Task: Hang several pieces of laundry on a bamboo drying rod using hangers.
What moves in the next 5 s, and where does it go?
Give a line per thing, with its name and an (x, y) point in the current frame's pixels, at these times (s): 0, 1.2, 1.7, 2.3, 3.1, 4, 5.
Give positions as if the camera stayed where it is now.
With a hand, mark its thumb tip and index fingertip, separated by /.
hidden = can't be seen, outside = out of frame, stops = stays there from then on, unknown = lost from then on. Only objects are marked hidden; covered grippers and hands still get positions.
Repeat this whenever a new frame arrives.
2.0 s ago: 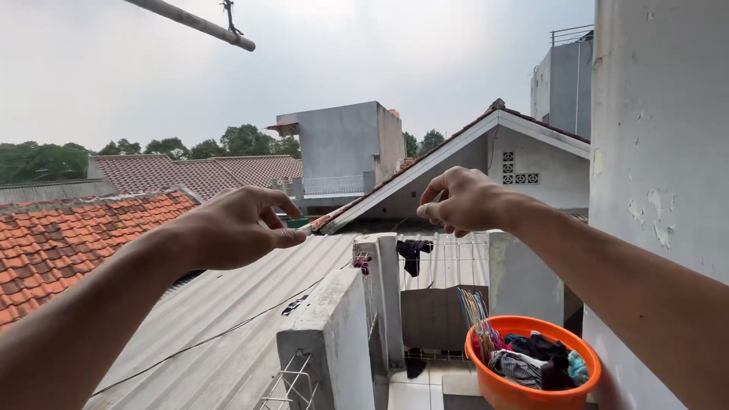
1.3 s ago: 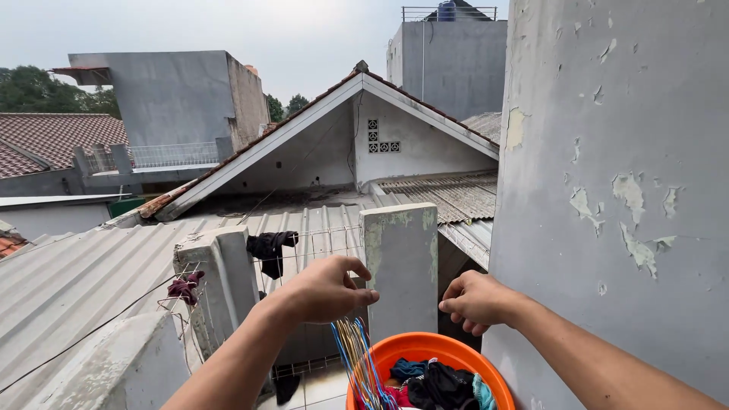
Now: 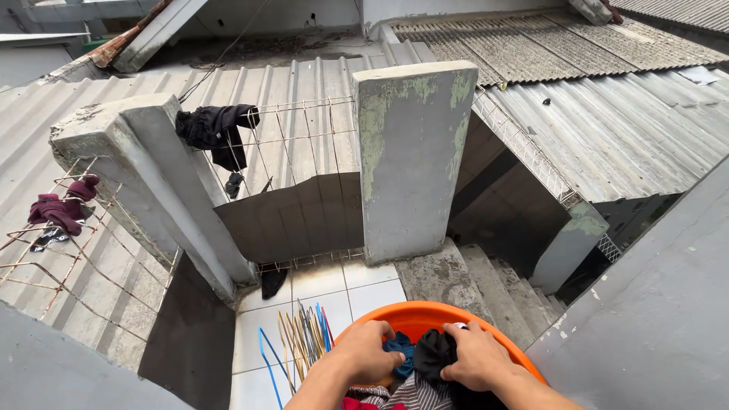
black-and-white striped shorts: outside outside outside outside (457, 406) outside outside
red garment: (359, 403) outside outside stops
left hand: (402, 360)/(387, 338) (344, 375)/(251, 331) outside/(270, 353) (357, 407)/(303, 364) (368, 376)/(280, 345) (410, 407)/(406, 395) (450, 362)/(471, 368)
right hand: (451, 372)/(449, 323) outside outside (415, 396)/(416, 400) (483, 252)/(452, 270) (473, 394)/(489, 345) (490, 332)/(514, 316)

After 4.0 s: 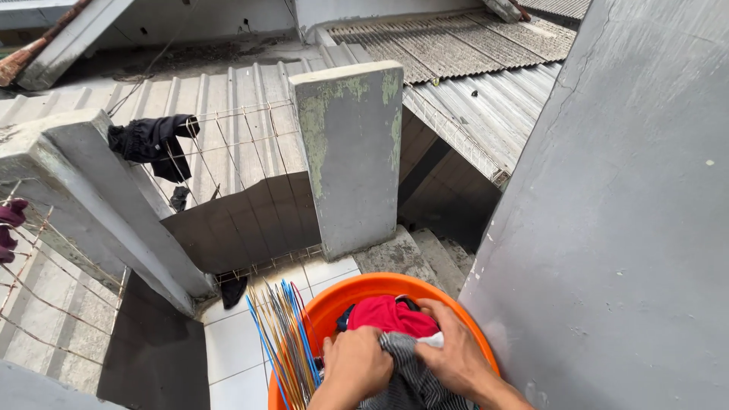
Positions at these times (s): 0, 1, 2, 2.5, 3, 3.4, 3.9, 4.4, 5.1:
black-and-white striped shorts: (408, 374) (418, 359) (436, 332) (404, 321) (411, 308) (414, 298) (431, 291) (390, 340) (396, 343)
left hand: (375, 360)/(371, 353) (401, 310)/(419, 314) (412, 355)/(383, 291) (387, 277)/(386, 269) (349, 265)/(364, 247) (319, 263)/(334, 253) (356, 278)/(354, 243) (348, 270)/(355, 271) (345, 298)/(351, 298)
right hand: (426, 340)/(435, 299) (431, 282)/(452, 271) (433, 269)/(406, 280) (428, 289)/(429, 235) (481, 290)/(444, 269) (479, 292)/(465, 261) (449, 147)/(434, 128) (407, 295)/(419, 258) (341, 405)/(334, 404)

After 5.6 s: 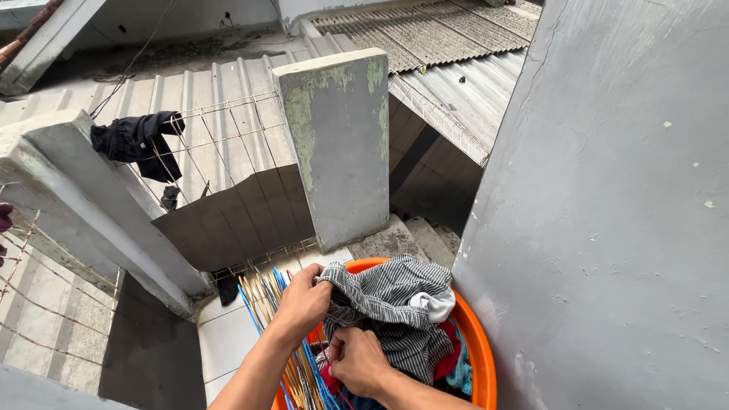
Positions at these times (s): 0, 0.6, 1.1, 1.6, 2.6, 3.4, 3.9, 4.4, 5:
black-and-white striped shorts: (390, 310) (393, 284) (393, 326) (380, 312) (338, 266) (378, 234) (381, 227) (351, 217) (363, 201)
red wire hanger: (330, 374) (364, 370) (385, 231) (365, 204) (457, 225) (421, 204) (406, 187) (388, 165) (356, 159)
left hand: (328, 281)/(334, 279) (333, 212)/(344, 213) (342, 204)/(353, 205) (345, 215)/(358, 214) (315, 172)/(323, 173) (400, 186)/(407, 177) (371, 151)/(371, 147) (360, 124)/(356, 122) (324, 119)/(310, 129)
right hand: (334, 368)/(336, 362) (363, 309)/(339, 310) (366, 234)/(367, 247) (359, 189)/(347, 212) (445, 188)/(442, 214) (408, 194)/(427, 157) (416, 155)/(447, 101) (373, 219)/(375, 211) (446, 224)/(442, 209)

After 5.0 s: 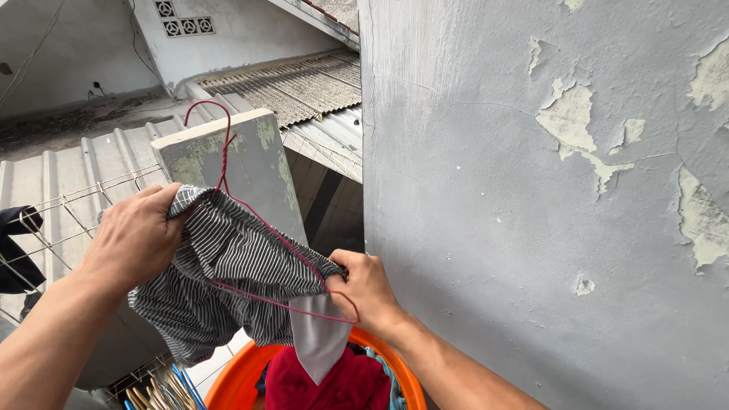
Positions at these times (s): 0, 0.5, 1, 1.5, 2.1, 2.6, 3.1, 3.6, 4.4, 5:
black-and-white striped shorts: (245, 273) (247, 281) (250, 260) (193, 220) outside hidden hidden hidden hidden hidden
red wire hanger: (233, 233) (232, 219) (221, 195) (134, 69) hidden hidden hidden hidden hidden hidden
left hand: (190, 204)/(179, 214) (169, 221)/(172, 199) (180, 203)/(182, 197) (39, 58)/(56, 86) unknown
right hand: (326, 277)/(323, 262) (368, 233)/(363, 241) (280, 210)/(284, 193) (237, 61)/(235, 74) outside unknown

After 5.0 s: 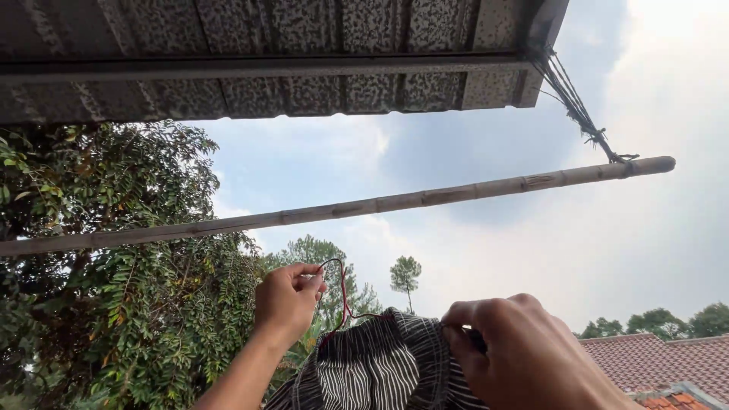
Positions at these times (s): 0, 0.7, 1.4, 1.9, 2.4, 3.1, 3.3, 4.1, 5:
black-and-white striped shorts: (382, 364) (357, 305) (347, 313) (346, 318) (340, 321) (314, 320) (299, 318) (291, 323) (251, 339)
red wire hanger: (347, 322) (330, 229) (319, 243) (317, 252) (324, 250) (314, 233) (308, 229) (292, 246) (270, 245)
left hand: (317, 280)/(320, 276) (329, 267)/(320, 267) (326, 293)/(332, 289) (331, 312)/(330, 307) (332, 321)/(339, 317) (303, 250)/(336, 271) (303, 257)/(318, 274) (293, 275)/(311, 283) (247, 280)/(275, 277)
right hand: (462, 344)/(446, 343) (391, 239)/(380, 255) (352, 241)/(347, 255) (346, 266)/(348, 272) (335, 278)/(337, 283) (315, 248)/(314, 263) (306, 247)/(300, 254) (290, 264)/(305, 283) (254, 266)/(266, 289)

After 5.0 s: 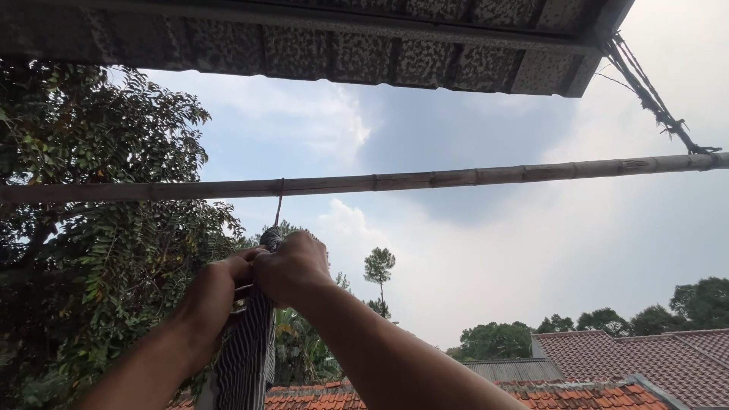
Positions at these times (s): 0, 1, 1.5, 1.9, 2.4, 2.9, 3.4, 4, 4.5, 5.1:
left hand: (246, 269)/(276, 268) outside unknown
right hand: (253, 254)/(266, 282) outside unknown

